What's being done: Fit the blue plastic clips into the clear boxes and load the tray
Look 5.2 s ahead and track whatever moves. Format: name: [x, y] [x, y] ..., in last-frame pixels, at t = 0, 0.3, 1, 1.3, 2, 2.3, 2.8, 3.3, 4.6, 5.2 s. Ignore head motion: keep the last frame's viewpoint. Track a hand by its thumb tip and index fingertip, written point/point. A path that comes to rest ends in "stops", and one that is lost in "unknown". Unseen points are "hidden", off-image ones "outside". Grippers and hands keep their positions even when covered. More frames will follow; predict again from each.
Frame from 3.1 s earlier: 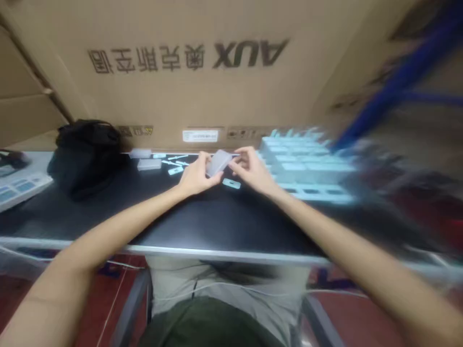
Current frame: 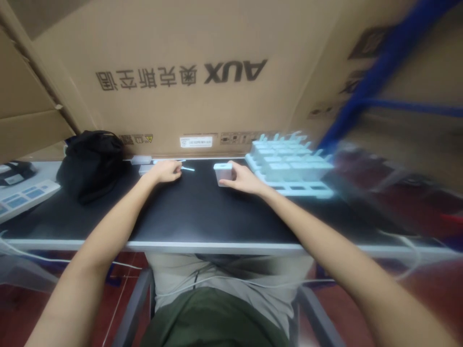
blue slotted plastic lid: [223, 166] [222, 166] [222, 169] [221, 169] [222, 170] [220, 169] [220, 170] [220, 172] [212, 162] [224, 162]
blue plastic stick clip: [187, 169] [187, 166] [188, 167] [203, 178] [203, 177] [211, 155] [220, 171] [221, 175] hidden hidden
left hand: [179, 173]/[177, 174] [177, 169]/[179, 166] [185, 168]/[185, 166] [200, 178]/[204, 177] [202, 164]/[199, 163] [213, 137]/[207, 135] [232, 155]/[228, 156] [233, 167]/[229, 167] [221, 177]/[225, 163] [220, 174]/[217, 149]
right hand: [220, 182]/[228, 175] [220, 183]/[226, 175] [217, 186]/[219, 181] [217, 187]/[219, 182] [217, 187]/[220, 184] [216, 188]/[219, 184] [215, 187]/[220, 186] [215, 187]/[226, 188] [219, 181]/[220, 165] [220, 177]/[229, 149]

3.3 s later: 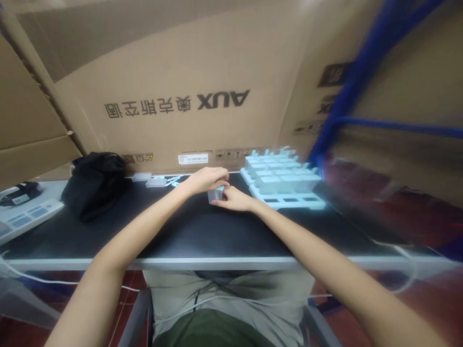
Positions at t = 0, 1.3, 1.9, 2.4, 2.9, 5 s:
clear plastic box: [216, 195] [213, 187] [220, 185] [256, 190] [322, 192] hidden
clear plastic box: [156, 182] [156, 182] [156, 182] [156, 182] [156, 183] [145, 175]
blue slotted plastic lid: [216, 187] [209, 177] [220, 178] [254, 183] [320, 182] hidden
left hand: [227, 182]/[224, 182] [217, 192]/[221, 178] [217, 189]/[212, 166] [202, 191]/[207, 181] [175, 184]/[169, 182] [154, 171]/[146, 168]
right hand: [212, 202]/[222, 202] [216, 196]/[216, 180] [217, 192]/[223, 166] [246, 191]/[246, 179] [304, 193]/[313, 180] unknown

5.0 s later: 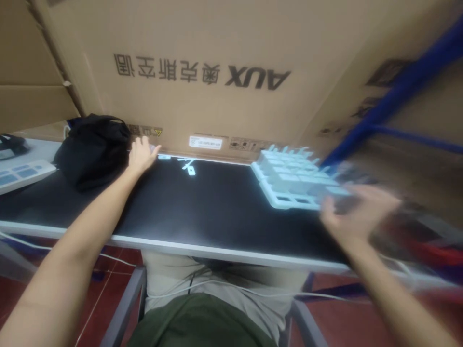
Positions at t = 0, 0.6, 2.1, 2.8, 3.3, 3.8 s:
clear plastic box: [150, 149] [179, 157] [234, 177] [226, 179] [244, 171] [235, 179]
blue slotted plastic lid: [191, 171] [193, 167] [227, 188] [223, 189] [235, 174] [224, 181]
blue plastic stick clip: [187, 165] [187, 165] hidden [215, 166] [216, 178] [215, 178]
left hand: [160, 146]/[150, 141] [180, 163]/[180, 155] [220, 193]/[223, 173] [206, 177]/[211, 174] [204, 178]/[206, 177] [206, 178]/[207, 179]

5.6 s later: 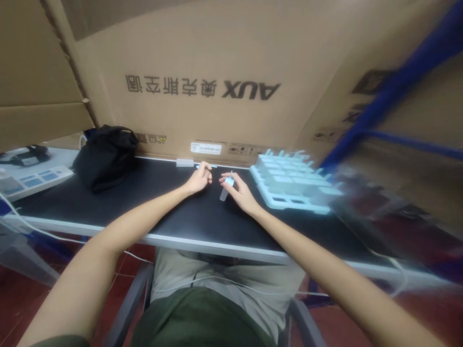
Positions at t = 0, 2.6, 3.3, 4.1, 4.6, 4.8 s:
clear plastic box: [226, 190] [302, 196] stops
clear plastic box: [185, 163] [185, 163] [188, 163] [210, 163] [216, 153] [215, 159]
blue slotted plastic lid: [229, 181] [304, 185] stops
blue slotted plastic lid: [202, 168] [202, 168] [201, 169] [222, 167] [239, 153] [238, 148]
left hand: [213, 172]/[210, 171] [160, 217]/[163, 217] [186, 166]/[187, 162] [206, 168]/[205, 157] [215, 157]/[210, 149] [218, 164]/[215, 151]

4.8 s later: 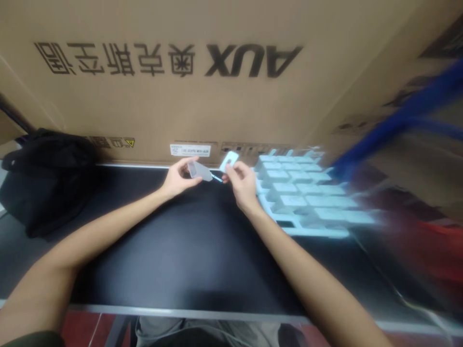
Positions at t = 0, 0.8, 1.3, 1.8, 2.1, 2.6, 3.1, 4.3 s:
clear plastic box: [200, 171] [196, 189] [199, 196] [214, 217] [209, 212] [207, 202] [212, 199] [338, 206]
blue slotted plastic lid: [229, 161] [200, 186] [203, 198] [217, 224] [212, 216] [209, 205] [213, 204] hidden
blue plastic stick clip: [216, 177] [216, 177] [210, 175] [221, 181] [240, 188] [225, 195] [224, 195] hidden
left hand: [202, 180]/[199, 159] [206, 204]/[208, 174] [211, 207]/[209, 199] [226, 237]/[224, 221] [220, 223]/[220, 217] [217, 205]/[211, 203] [223, 206]/[221, 195] [279, 223]/[285, 221]
right hand: [224, 167]/[228, 176] [199, 188]/[205, 205] [212, 177]/[211, 174] [223, 188]/[224, 188] [232, 186]/[238, 182] [219, 190]/[228, 189] [215, 193]/[223, 192] [338, 220]/[326, 215]

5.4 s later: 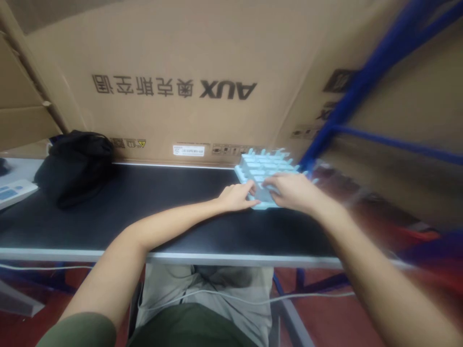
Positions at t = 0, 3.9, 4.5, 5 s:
clear plastic box: [266, 192] [329, 183] [209, 178] [201, 168]
blue slotted plastic lid: [269, 185] [347, 179] [206, 176] [198, 167]
blue plastic stick clip: hidden hidden [201, 174] [187, 168]
left hand: [259, 203]/[254, 193] [234, 188]/[233, 184] [199, 170]/[201, 173] [179, 166]/[179, 163]
right hand: [272, 189]/[263, 186] [307, 182]/[315, 177] [206, 184]/[211, 173] [196, 172]/[204, 164]

